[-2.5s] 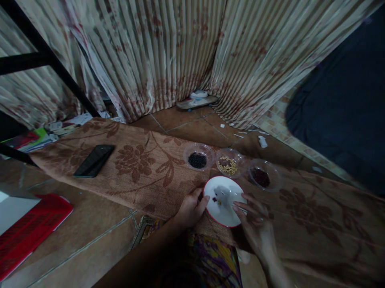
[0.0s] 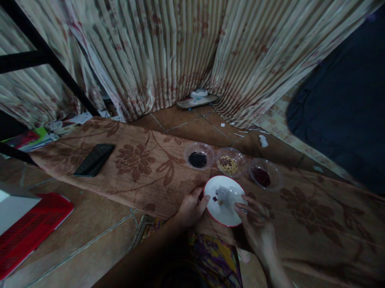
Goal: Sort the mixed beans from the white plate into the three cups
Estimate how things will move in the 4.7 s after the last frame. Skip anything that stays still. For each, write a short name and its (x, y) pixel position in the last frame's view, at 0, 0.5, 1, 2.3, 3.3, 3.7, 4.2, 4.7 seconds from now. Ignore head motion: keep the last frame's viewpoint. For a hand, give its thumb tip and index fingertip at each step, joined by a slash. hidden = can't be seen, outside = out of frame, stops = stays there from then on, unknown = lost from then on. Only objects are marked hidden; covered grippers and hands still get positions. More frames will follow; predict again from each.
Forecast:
thin metal chopsticks: (247, 211) (275, 169) (255, 216) (246, 215) (256, 206) (247, 214) stops
right hand: (238, 209)/(236, 207) (264, 167)/(262, 165) (249, 214)/(249, 209) (238, 214)/(236, 212) (250, 205)/(250, 200) (238, 212)/(237, 208) stops

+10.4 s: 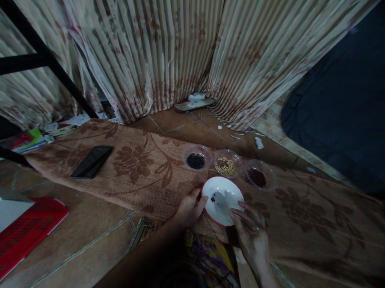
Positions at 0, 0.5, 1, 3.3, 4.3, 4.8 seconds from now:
thin metal chopsticks: (239, 217) (240, 217) (260, 179) (283, 201) (235, 208) (244, 206)
right hand: (234, 217)/(232, 213) (233, 217)/(232, 214) (252, 177)/(250, 174) (260, 200)/(260, 196) (227, 206)/(224, 204) (234, 204)/(231, 203)

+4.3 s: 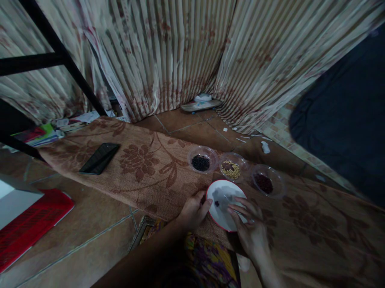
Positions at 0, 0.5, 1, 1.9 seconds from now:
thin metal chopsticks: (241, 213) (249, 212) (321, 204) (242, 216)
right hand: (232, 211)/(229, 208) (240, 209)/(237, 208) (301, 194)/(300, 193) (233, 214)/(230, 211)

